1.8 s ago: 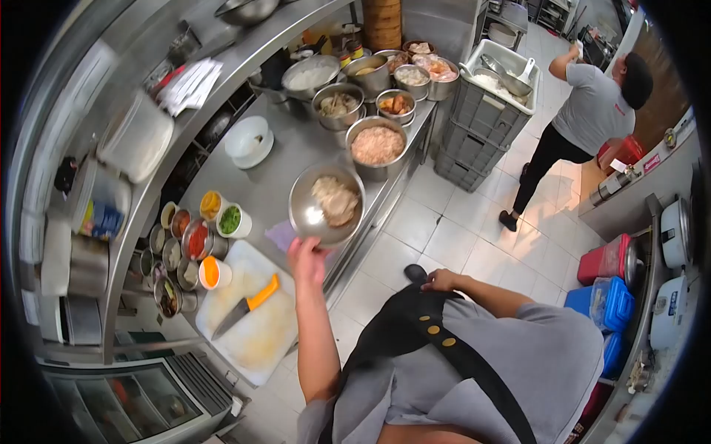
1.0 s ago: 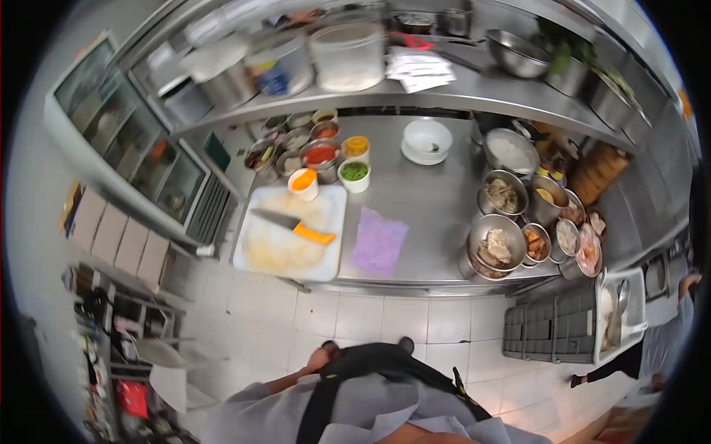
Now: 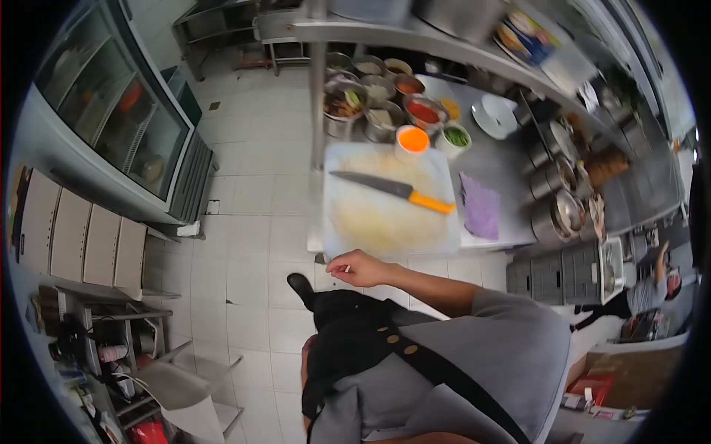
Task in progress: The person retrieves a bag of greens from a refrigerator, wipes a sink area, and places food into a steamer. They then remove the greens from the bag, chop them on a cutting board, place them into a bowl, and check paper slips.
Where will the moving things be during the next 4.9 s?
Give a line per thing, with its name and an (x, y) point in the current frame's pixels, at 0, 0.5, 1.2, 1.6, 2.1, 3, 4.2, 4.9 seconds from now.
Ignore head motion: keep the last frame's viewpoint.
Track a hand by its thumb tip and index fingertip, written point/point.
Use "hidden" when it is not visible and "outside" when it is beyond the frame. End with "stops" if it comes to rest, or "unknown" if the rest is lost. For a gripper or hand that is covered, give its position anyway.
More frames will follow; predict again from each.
glass refrigerator door: (113, 109) (113, 109) (113, 109) (105, 46) (120, 66) (52, 158) stops
left hand: (308, 338)/(314, 335) (236, 309)/(238, 310) (137, 33)/(134, 30) outside/(125, 1) outside (228, 218)/(231, 224) (164, 147)/(168, 153) (73, 102)/(69, 116)
right hand: (338, 272)/(331, 268) (253, 148)/(244, 139) (245, 101)/(246, 104) (267, 89)/(270, 89) (264, 92)/(267, 93) (148, 95)/(145, 99) (117, 66)/(113, 70) (117, 74)/(113, 79)

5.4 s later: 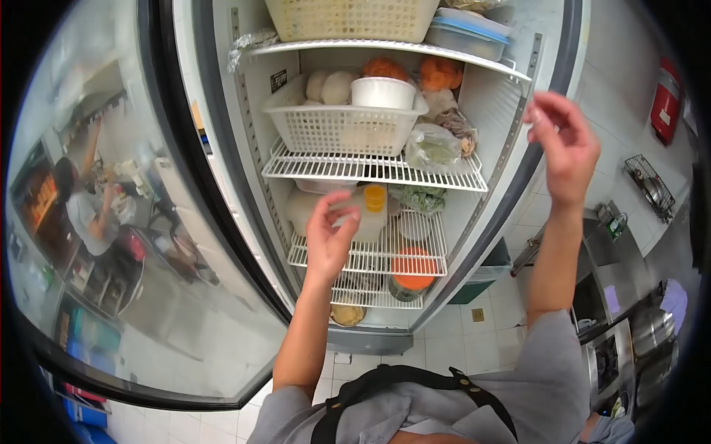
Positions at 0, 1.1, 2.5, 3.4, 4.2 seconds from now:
plastic bag of greens: (419, 199) (409, 195) (365, 320) (330, 356) (313, 366)
small yellow cup: (375, 198) (375, 198) (375, 198) (461, 207) (401, 229)
left hand: (357, 214)/(347, 191) (371, 359)/(372, 347) (337, 335)/(341, 311) (305, 368)/(313, 343) (289, 383)/(292, 361)
right hand: (538, 108)/(537, 93) (431, 140)/(424, 137) (405, 252)/(415, 233) (447, 213)/(469, 195) (390, 233)/(405, 220)

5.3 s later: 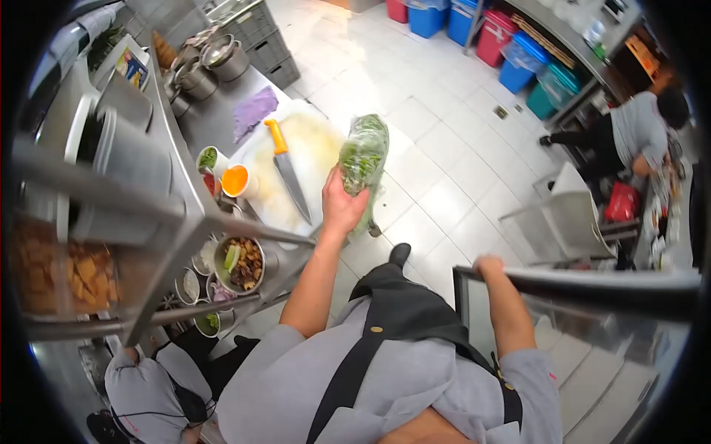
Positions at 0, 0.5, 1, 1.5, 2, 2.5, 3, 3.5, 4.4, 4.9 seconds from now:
glass refrigerator door: (578, 339) (545, 358) (466, 390) hidden hidden hidden hidden hidden hidden hidden
plastic bag of greens: (363, 161) (302, 161) stops
left hand: (364, 191)/(352, 159) (310, 173)/(308, 151) (340, 127)/(330, 125) (79, 268)/(60, 308) unknown
right hand: (477, 269)/(479, 264) (437, 210)/(439, 216) (360, 171)/(363, 175) (363, 246)/(365, 246) (337, 340)/(336, 337) outside unknown

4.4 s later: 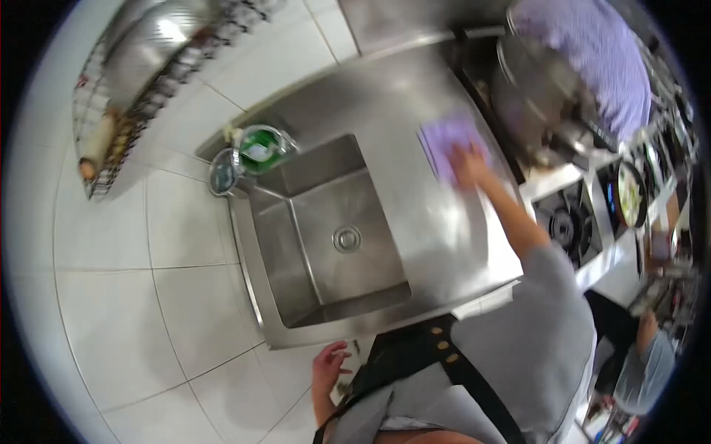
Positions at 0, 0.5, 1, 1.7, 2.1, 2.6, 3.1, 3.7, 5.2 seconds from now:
small purple wiping cloth: (454, 149) (489, 238) (489, 238) (489, 238) (489, 238) (489, 238) (489, 238) (489, 238) hidden
perforated steel colander: (156, 33) (182, 11) (200, 3) outside (156, 11) outside (169, 29) hidden hidden
large steel mixing bowl: hidden hidden (98, 138) (98, 138) (101, 108) hidden (576, 354) outside hidden
left hand: (341, 350)/(342, 340) (112, 95)/(92, 70) (130, 103)/(107, 50) (86, 98)/(76, 63) (86, 50)/(89, 26) (88, 45)/(89, 37) (98, 139)/(101, 102) (503, 412)/(507, 403) unknown
right hand: (453, 169)/(447, 152) (445, 267)/(442, 254) (166, 245)/(130, 205) (111, 41)/(105, 31) (124, 46)/(133, 31) unknown

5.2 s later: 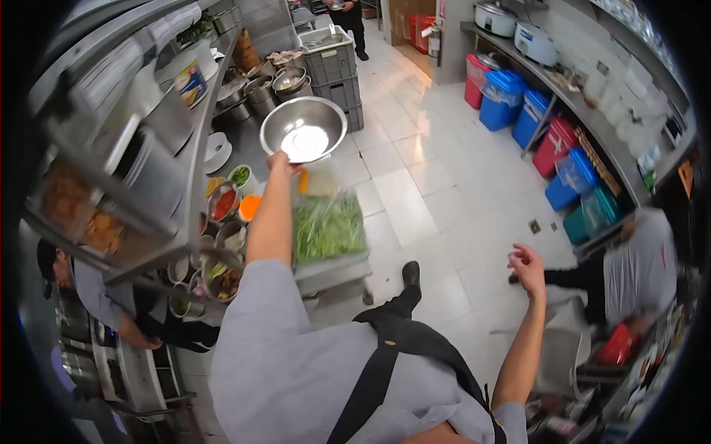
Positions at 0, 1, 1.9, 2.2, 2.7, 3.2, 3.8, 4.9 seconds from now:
large steel mixing bowl: (303, 130) (290, 147) stops
bamboo steamer basket with dumplings: (282, 55) (282, 55) (282, 55) (274, 58) (269, 51) (285, 23) (364, 77) (364, 384)
second bamboo steamer basket with dumplings: hidden hidden hidden hidden (278, 54) (291, 33) (382, 79) (388, 364)
left hand: (288, 147)/(282, 146) (358, 77)/(352, 80) (263, 55)/(265, 60) (263, 59)/(265, 64) (258, 50)/(260, 54) (279, 27)/(273, 35) (383, 86)/(375, 91) (386, 406)/(371, 407)
right hand: (514, 256)/(515, 246) (417, 60)/(415, 66) (277, 50)/(278, 57) (276, 53)/(278, 60) (272, 47)/(269, 55) (282, 21)/(277, 30) (343, 71)/(351, 80) (324, 369)/(332, 377)

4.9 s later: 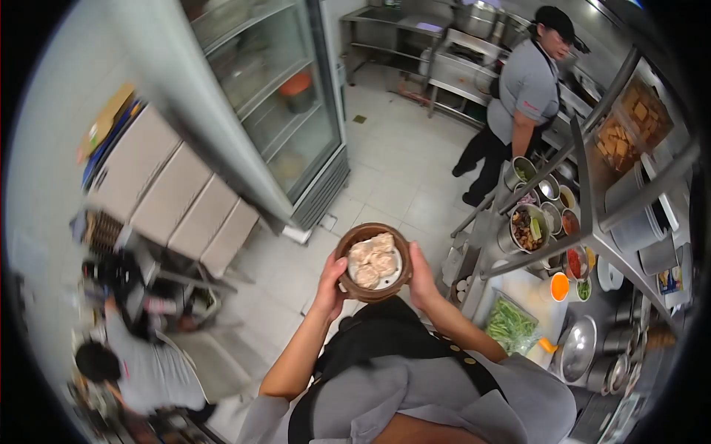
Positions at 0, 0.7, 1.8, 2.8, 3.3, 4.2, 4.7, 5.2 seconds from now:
bamboo steamer basket with dumplings: (374, 261) (413, 76) (434, 21) (434, 24) (434, 24) (435, 26) (433, 16) (453, 16)
second bamboo steamer basket with dumplings: (372, 293) hidden (431, 27) hidden hidden (429, 29) (435, 33) (435, 33)
left hand: (344, 258)/(348, 245) (398, 65)/(403, 73) (429, 15)/(433, 21) outside unknown
right hand: (416, 243)/(400, 243) (432, 78)/(430, 83) (444, 22)/(443, 27) (440, 27)/(443, 28) unknown

